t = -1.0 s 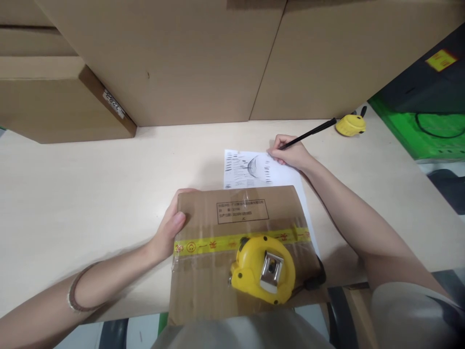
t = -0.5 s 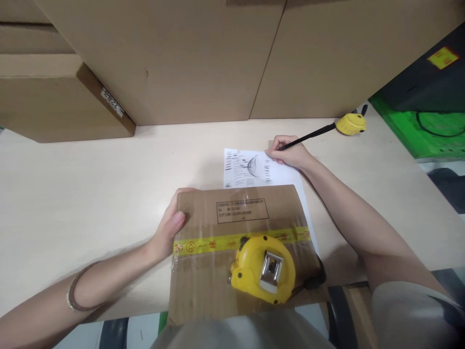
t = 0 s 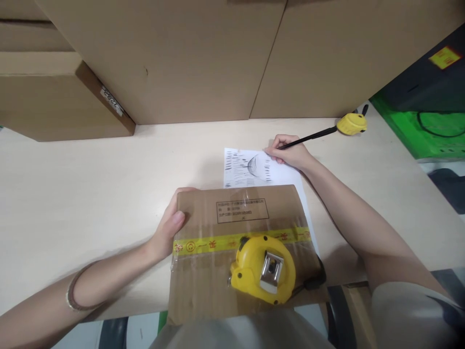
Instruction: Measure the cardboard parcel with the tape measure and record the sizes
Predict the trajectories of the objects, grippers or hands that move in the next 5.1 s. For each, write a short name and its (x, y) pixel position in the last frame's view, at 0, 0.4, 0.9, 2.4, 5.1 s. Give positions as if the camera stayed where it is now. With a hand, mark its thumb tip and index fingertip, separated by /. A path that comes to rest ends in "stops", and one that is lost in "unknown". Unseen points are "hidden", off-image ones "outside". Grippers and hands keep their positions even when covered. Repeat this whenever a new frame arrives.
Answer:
yellow tape measure with metal clip and black strap: (264, 269) (264, 269) (264, 269) (191, 224) (283, 207)
black pen: (306, 139) (306, 138) (302, 129) (261, 173) (261, 173)
right hand: (259, 153)/(276, 151) (260, 151)/(274, 151) (262, 155)/(277, 151) (178, 256)/(155, 220) (291, 206)/(267, 214)

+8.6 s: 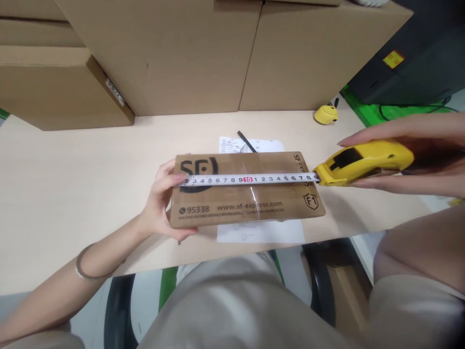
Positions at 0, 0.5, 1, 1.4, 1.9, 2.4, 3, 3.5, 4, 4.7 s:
small cardboard parcel with yellow tape: (246, 189) (241, 195) (237, 200) (234, 204) (233, 205) (232, 209) (233, 208) stops
yellow tape measure with metal clip and black strap: hidden (198, 145) (248, 207) (243, 203) stops
black pen: (249, 144) (249, 144) (249, 144) (249, 144) (286, 119) (296, 128) (284, 130) (281, 127) (284, 130) (283, 131)

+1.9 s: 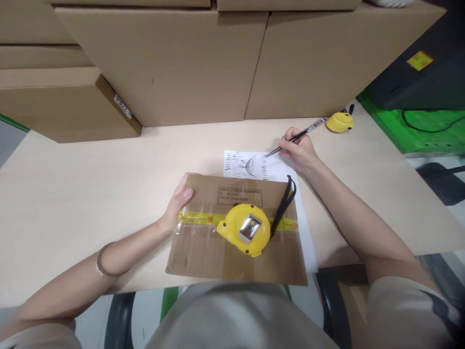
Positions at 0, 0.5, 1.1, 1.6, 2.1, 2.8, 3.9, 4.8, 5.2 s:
yellow tape measure with metal clip and black strap: (246, 229) (246, 229) (246, 229) (246, 229) (246, 229) (246, 229) (246, 229) (242, 235) (204, 181)
black pen: (295, 138) (307, 147) (294, 146) (290, 142) (293, 145) (292, 145) (297, 130) (252, 164) hidden
left hand: (193, 187)/(201, 184) (186, 188)/(196, 186) (186, 189)/(197, 188) (188, 187)/(198, 187) (187, 188)/(199, 187) (188, 189)/(199, 187) (186, 189)/(199, 187) (169, 188)/(203, 196) (165, 187)/(202, 192)
right hand: (272, 135)/(284, 142) (263, 146)/(279, 148) (256, 159)/(270, 157) (259, 158)/(272, 156) (260, 159)/(272, 157) (260, 159)/(271, 157) (264, 156)/(277, 154) (236, 268)/(241, 218) (187, 192)/(194, 175)

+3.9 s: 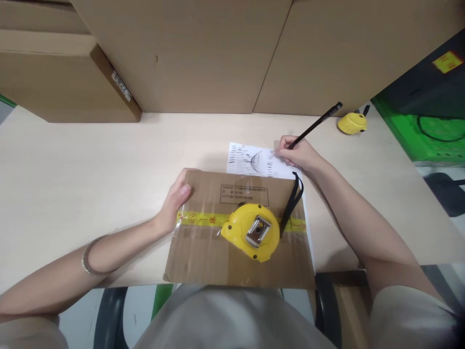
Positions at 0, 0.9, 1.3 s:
yellow tape measure with metal clip and black strap: (253, 232) (250, 238) (215, 175)
black pen: (311, 128) (264, 160) hidden
left hand: (188, 183)/(201, 181) (169, 180)/(206, 191) (165, 179)/(204, 187)
right hand: (271, 153)/(285, 153) (239, 272)/(247, 219) (193, 188)/(200, 168)

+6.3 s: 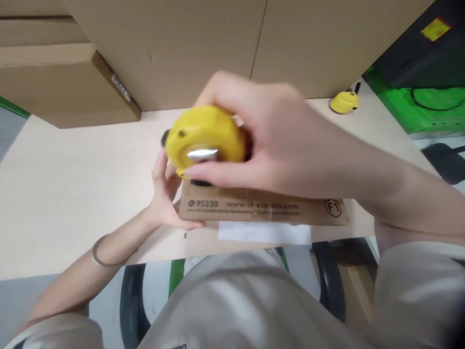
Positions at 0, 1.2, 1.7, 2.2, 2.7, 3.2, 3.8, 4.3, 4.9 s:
small cardboard parcel with yellow tape: (260, 194) (260, 186) (249, 202) (248, 209) stops
yellow tape measure with metal clip and black strap: (206, 143) hidden hidden (245, 202) stops
black pen: hidden (258, 136) (258, 136) (258, 136) (259, 136) (278, 107) (296, 129) stops
left hand: (203, 228)/(170, 147) (201, 232)/(174, 164) (186, 167)/(199, 148) (199, 170)/(210, 174) (197, 172)/(205, 172) stops

